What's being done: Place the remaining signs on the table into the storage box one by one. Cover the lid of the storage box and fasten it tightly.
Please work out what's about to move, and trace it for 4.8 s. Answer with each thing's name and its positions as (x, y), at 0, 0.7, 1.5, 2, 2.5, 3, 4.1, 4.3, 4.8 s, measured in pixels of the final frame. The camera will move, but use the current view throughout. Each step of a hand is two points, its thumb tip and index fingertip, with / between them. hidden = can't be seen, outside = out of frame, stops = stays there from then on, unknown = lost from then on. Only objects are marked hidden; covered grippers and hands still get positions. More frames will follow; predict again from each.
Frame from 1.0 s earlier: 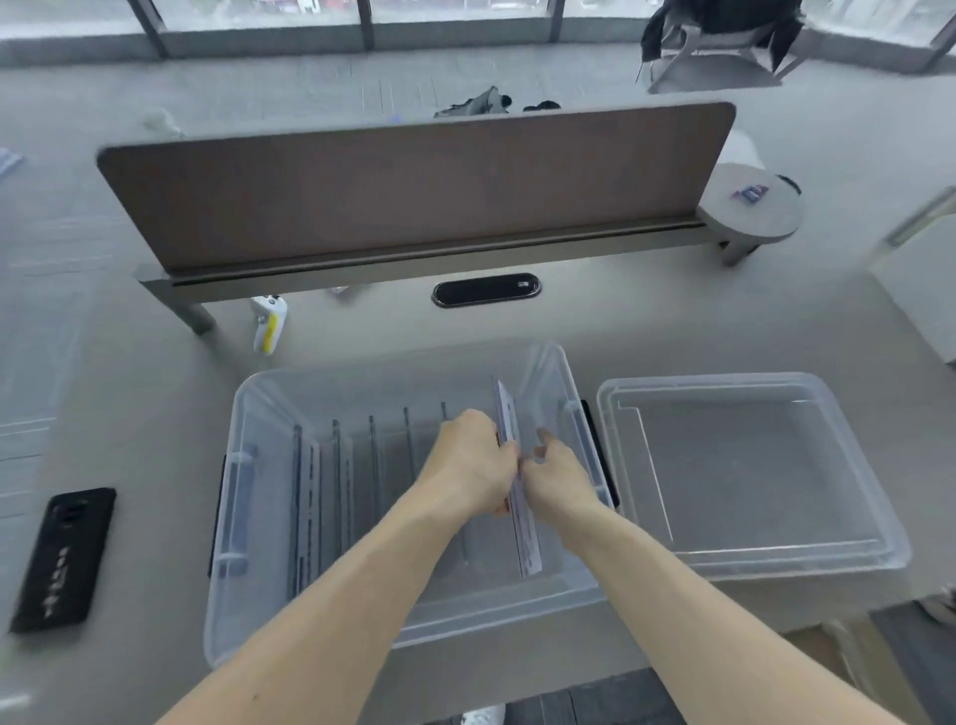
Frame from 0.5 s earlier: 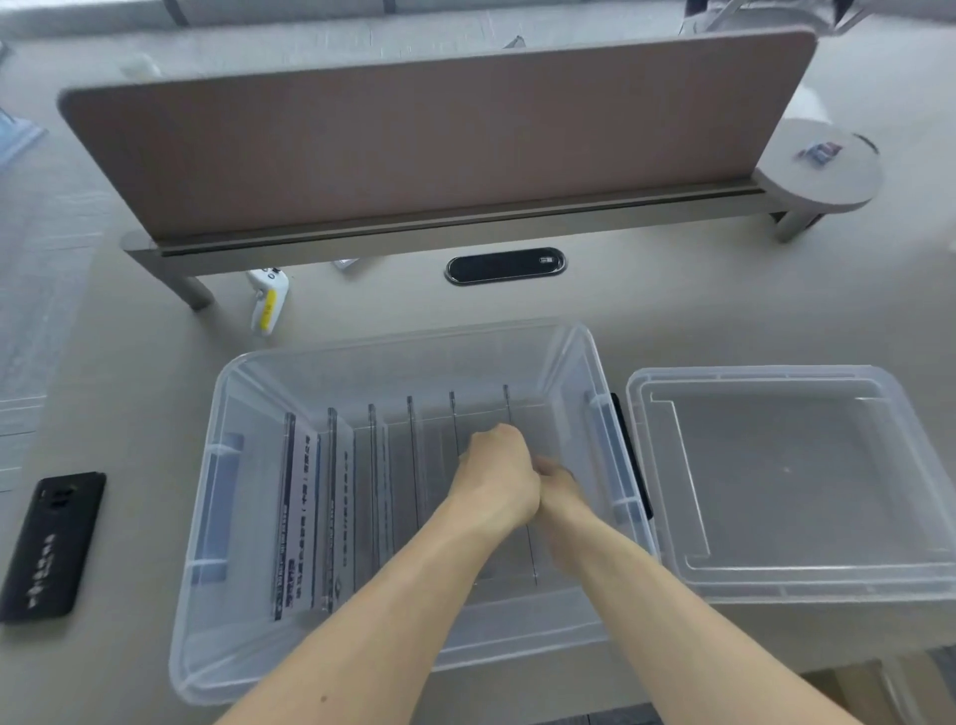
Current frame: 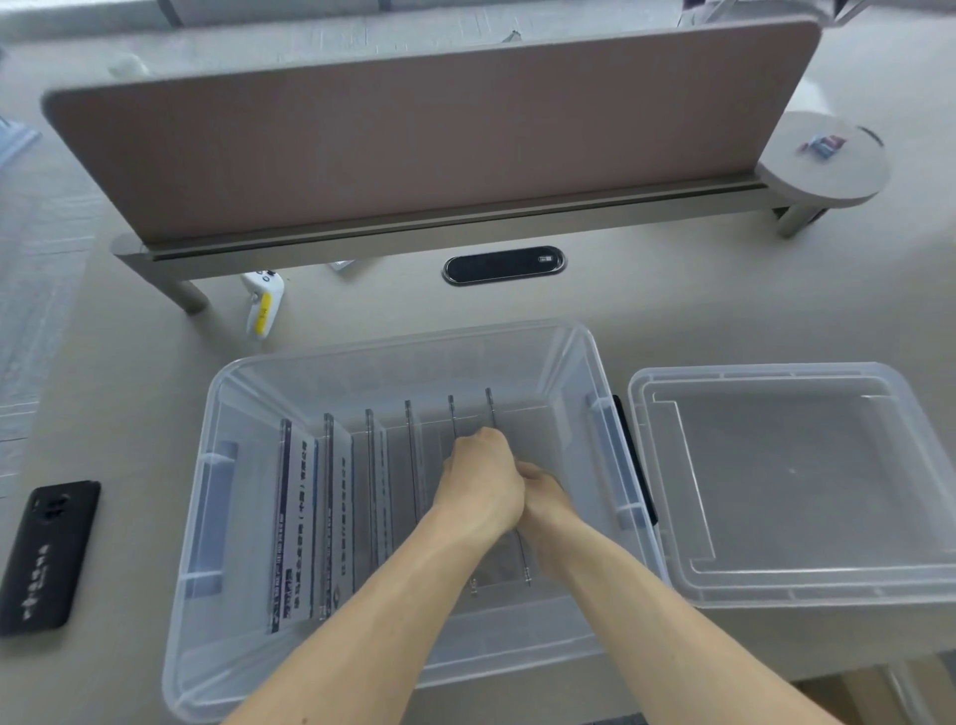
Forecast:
clear plastic storage box lid: (795, 478) (795, 478) (795, 478) (795, 478) (800, 475) (796, 466) (941, 292) (933, 174) hidden
left hand: (497, 472)/(494, 470) (513, 447)/(488, 460) outside/(951, 324) (777, 430)/(722, 419) (688, 432)/(640, 417) (673, 433)/(652, 392) (664, 188)/(650, 174) (528, 56)/(542, 73) unknown
right hand: (498, 490)/(497, 482) (501, 461)/(497, 470) outside outside (941, 460)/outside (927, 489)/outside outside outside outside

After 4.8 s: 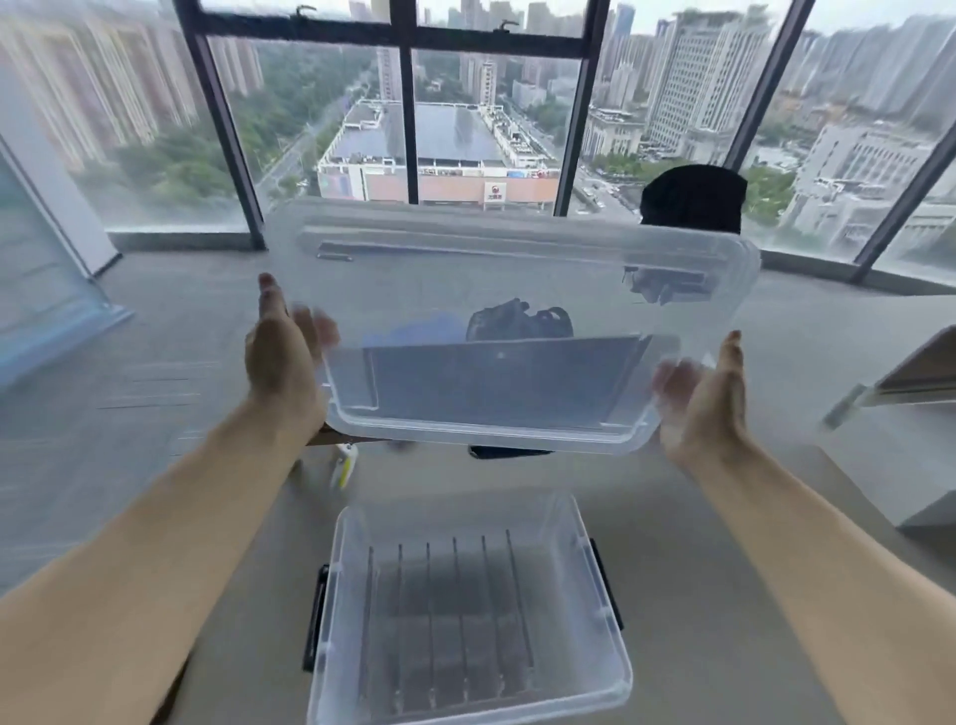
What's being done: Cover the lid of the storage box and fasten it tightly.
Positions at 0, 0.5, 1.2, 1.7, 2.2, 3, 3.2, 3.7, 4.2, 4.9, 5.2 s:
clear plastic storage box lid: (505, 332) (464, 366) (459, 549) (465, 578) (466, 590) (467, 597) (466, 586) stops
left hand: (270, 275)/(313, 313) (274, 351)/(289, 318) (320, 533)/(312, 526) (338, 559)/(325, 558) (339, 565)/(324, 563) (337, 579)/(324, 571) (338, 570)/(324, 563) (344, 563)/(334, 610) (338, 575)/(324, 582) (404, 548)/(375, 500) (450, 555)/(427, 507)
right hand: (732, 337)/(670, 361) (613, 388)/(605, 388) (578, 509)/(579, 486) (578, 528)/(574, 531) (583, 548)/(580, 546) (583, 559)/(588, 536) (580, 546)/(583, 525) (575, 546)/(581, 576) (578, 556)/(587, 556) (510, 535)/(527, 483) (460, 558)/(475, 511)

